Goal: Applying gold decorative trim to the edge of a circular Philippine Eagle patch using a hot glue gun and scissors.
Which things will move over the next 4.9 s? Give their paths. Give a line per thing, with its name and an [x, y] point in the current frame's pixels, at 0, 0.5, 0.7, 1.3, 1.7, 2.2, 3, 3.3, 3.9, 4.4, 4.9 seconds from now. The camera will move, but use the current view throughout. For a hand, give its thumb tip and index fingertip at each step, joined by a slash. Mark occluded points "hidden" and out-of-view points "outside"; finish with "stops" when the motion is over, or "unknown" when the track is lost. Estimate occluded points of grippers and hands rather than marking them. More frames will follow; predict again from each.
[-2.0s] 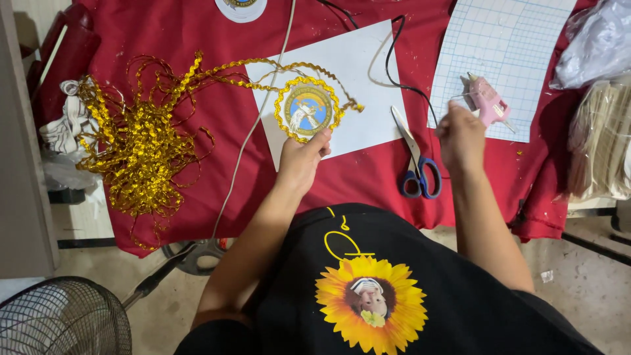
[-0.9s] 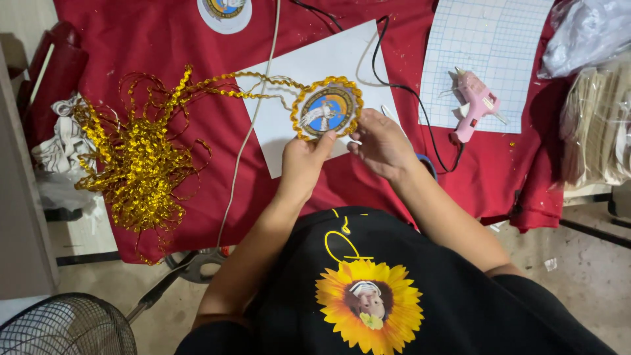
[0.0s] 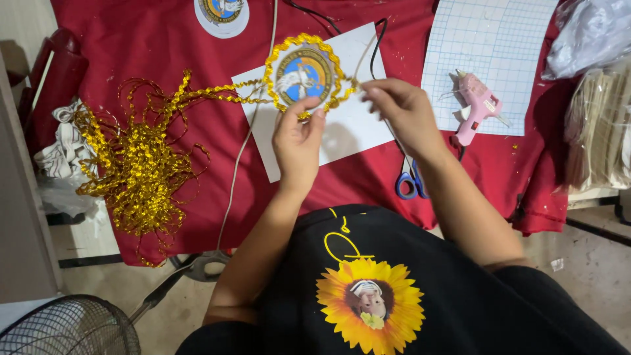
round eagle patch with gold trim: [303, 76] [328, 66] [299, 38] [298, 36] [304, 37] [304, 41] [310, 44] [313, 47] [321, 47] [340, 76] [339, 95]
blue-handled scissors: [408, 168] [413, 155] [414, 157] [368, 154] [379, 127] [389, 116] [398, 120] [403, 118] [436, 137] [416, 89] [415, 81]
long strand of gold trim: [246, 85] [254, 78] [233, 89] [228, 100] [230, 100] [232, 102] [234, 101] stops
left hand: [321, 113]/[316, 100] [324, 101]/[316, 88] [313, 83]/[309, 72] [323, 76]/[322, 62] [330, 81]/[331, 69] [334, 83]/[343, 71] [339, 89]/[348, 83] [339, 91]/[348, 84] [343, 92]/[352, 87] [355, 111]/[360, 104] [333, 114]/[334, 107]
right hand: [373, 95]/[367, 93] [408, 184]/[421, 152] [417, 179]/[420, 153] [357, 199]/[366, 121] [364, 168]/[394, 94] [381, 148]/[413, 66] [401, 152]/[415, 74] [419, 140]/[416, 77] [408, 142]/[437, 83] [376, 104]/[397, 54] [382, 105]/[397, 47]

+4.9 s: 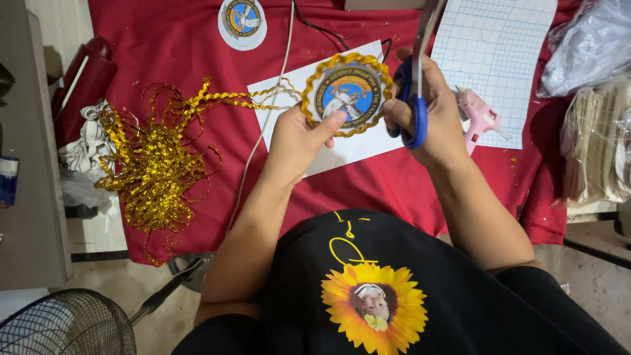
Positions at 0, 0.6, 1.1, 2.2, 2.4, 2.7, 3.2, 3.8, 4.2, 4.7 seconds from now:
round eagle patch with gold trim: [347, 95] [327, 86] [332, 86] [336, 83] [339, 84] [336, 79] [322, 102] [290, 143] [280, 141] [282, 137]
blue-handled scissors: [417, 71] [375, 117] [382, 116] [383, 115] [386, 116] [397, 108] [406, 158] [398, 168] stops
long strand of gold trim: [254, 95] [254, 95] [254, 95] [254, 95] [254, 95] [254, 95] [254, 95] [254, 95] [293, 74] [297, 69]
short piece of gold trim: hidden hidden hidden hidden hidden hidden [362, 92] [362, 92] [370, 67] [362, 68]
left hand: [340, 113]/[342, 107] [326, 111]/[328, 97] [331, 112]/[331, 99] [334, 107]/[336, 97] [336, 109]/[336, 96] [334, 102]/[334, 93] [306, 94]/[298, 107] [277, 127]/[291, 127] [268, 126]/[283, 123] [282, 113]/[293, 128]
right hand: [387, 105]/[402, 53] [384, 199]/[364, 118] [394, 199]/[371, 115] [392, 193]/[373, 116] [406, 195]/[375, 114] [384, 167]/[386, 111] [421, 187]/[419, 159] [331, 149]/[313, 131] [349, 95]/[341, 78] [356, 102]/[350, 99]

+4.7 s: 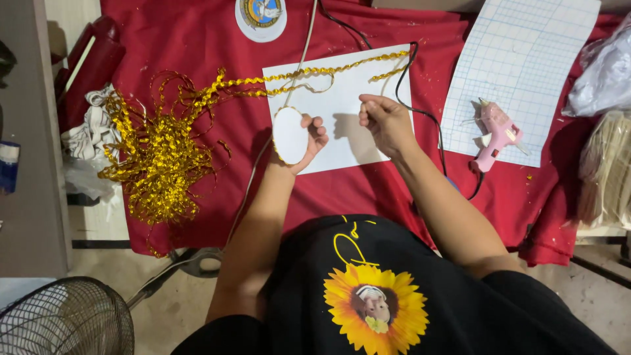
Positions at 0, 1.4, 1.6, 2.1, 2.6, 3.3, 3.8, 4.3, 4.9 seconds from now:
round eagle patch with gold trim: [290, 136] [346, 154] [345, 150] [322, 140] [344, 149] [328, 132] [334, 128] [328, 134] [328, 134]
left hand: [291, 112]/[302, 128] [356, 128]/[367, 144] [359, 125]/[371, 151] [338, 115]/[348, 139] [358, 119]/[369, 140] [340, 111]/[349, 121] [319, 105]/[320, 101] [386, 113]/[384, 98] [370, 92]/[373, 92]
right hand: [368, 104]/[361, 100] [369, 135]/[368, 114] [363, 113]/[360, 114] [493, 72]/[485, 83] [362, 126]/[361, 117] [432, 98]/[429, 100] [428, 106]/[413, 96] [421, 109]/[406, 96] [454, 107]/[439, 106]

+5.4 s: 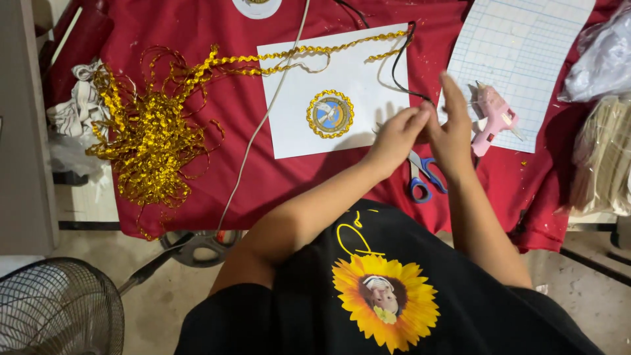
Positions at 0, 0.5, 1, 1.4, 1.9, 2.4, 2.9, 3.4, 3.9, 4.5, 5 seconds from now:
round eagle patch with gold trim: [330, 114] [330, 114] [330, 114] [326, 124] [409, 2] outside outside outside hidden hidden hidden
round eagle patch with plain white border: [256, 3] [256, 3] [256, 3] [256, 3] [256, 3] [256, 3] [256, 3] outside outside [351, 111] [359, 119]
long strand of gold trim: [314, 49] [314, 49] [314, 49] [314, 49] [314, 49] [314, 49] [314, 49] [314, 49] [314, 49] [314, 49] [347, 57]
left hand: [424, 117]/[427, 112] [385, 140]/[385, 148] [243, 97]/[252, 107] [273, 107]/[262, 92] [343, 50]/[346, 50] [358, 38]/[352, 39] [288, 36]/[284, 29] [280, 18]/outside [256, 17]/[243, 7] [329, 112]/[323, 97] [336, 72]/[336, 58]
right hand: [426, 110]/[445, 77] [386, 146]/[388, 124] [418, 111]/[411, 117] [328, 122]/[334, 97] [403, 19]/[405, 24] outside outside [431, 95]/[425, 96] [433, 112]/[426, 116] [401, 151]/[407, 142] [390, 138]/[398, 129]

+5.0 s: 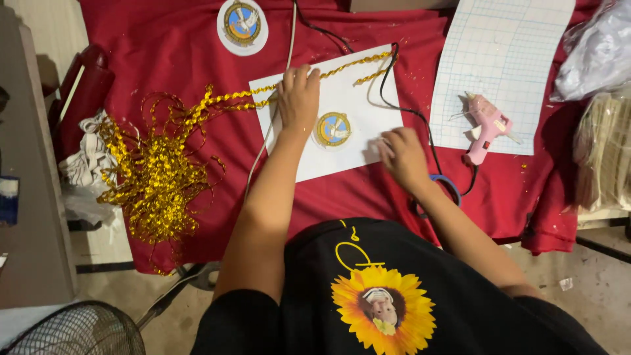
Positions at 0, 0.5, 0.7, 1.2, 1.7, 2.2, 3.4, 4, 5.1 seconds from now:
pink hot glue gun: [488, 123] [488, 123] [488, 123] [488, 123] [488, 123] [488, 112] [518, 98] [382, 101] [347, 103]
long strand of gold trim: [317, 76] [320, 85] [337, 89] [289, 130] [302, 147] [308, 127] [284, 138] stops
left hand: [319, 86]/[318, 73] [336, 80]/[337, 78] [338, 87]/[339, 81] [231, 155]/[230, 151] [312, 120]/[308, 110] [301, 132]/[300, 134] [320, 156]/[320, 153] [330, 154]/[330, 147] [334, 156]/[334, 149]
right hand: [378, 145]/[384, 135] [361, 103]/[355, 88] [352, 89]/[351, 76] [359, 87]/[355, 78] [339, 115]/[326, 106] [473, 123]/[474, 134] [497, 119]/[507, 98] [386, 108]/[380, 116] [356, 108]/[360, 110]

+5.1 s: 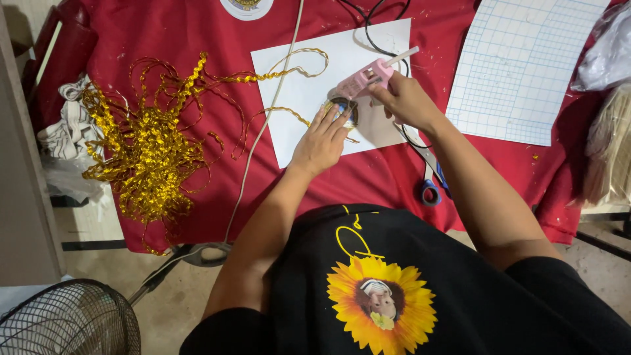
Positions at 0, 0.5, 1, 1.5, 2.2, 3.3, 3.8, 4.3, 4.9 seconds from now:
pink hot glue gun: [368, 81] [413, 75] [415, 76] [408, 77] [386, 77] [397, 77] [388, 75] [384, 74] [379, 73]
left hand: [344, 137]/[344, 129] [351, 146]/[340, 133] [332, 133]/[333, 129] [340, 143]/[340, 139] [351, 143]/[340, 128] [360, 132]/[354, 119] stops
right hand: [372, 87]/[376, 88] [419, 79]/[408, 87] [422, 79]/[409, 90] [415, 81]/[405, 89] [392, 82]/[388, 88] [400, 84]/[398, 88] [390, 83]/[391, 83] [387, 82]/[390, 83] [381, 81]/[386, 83]

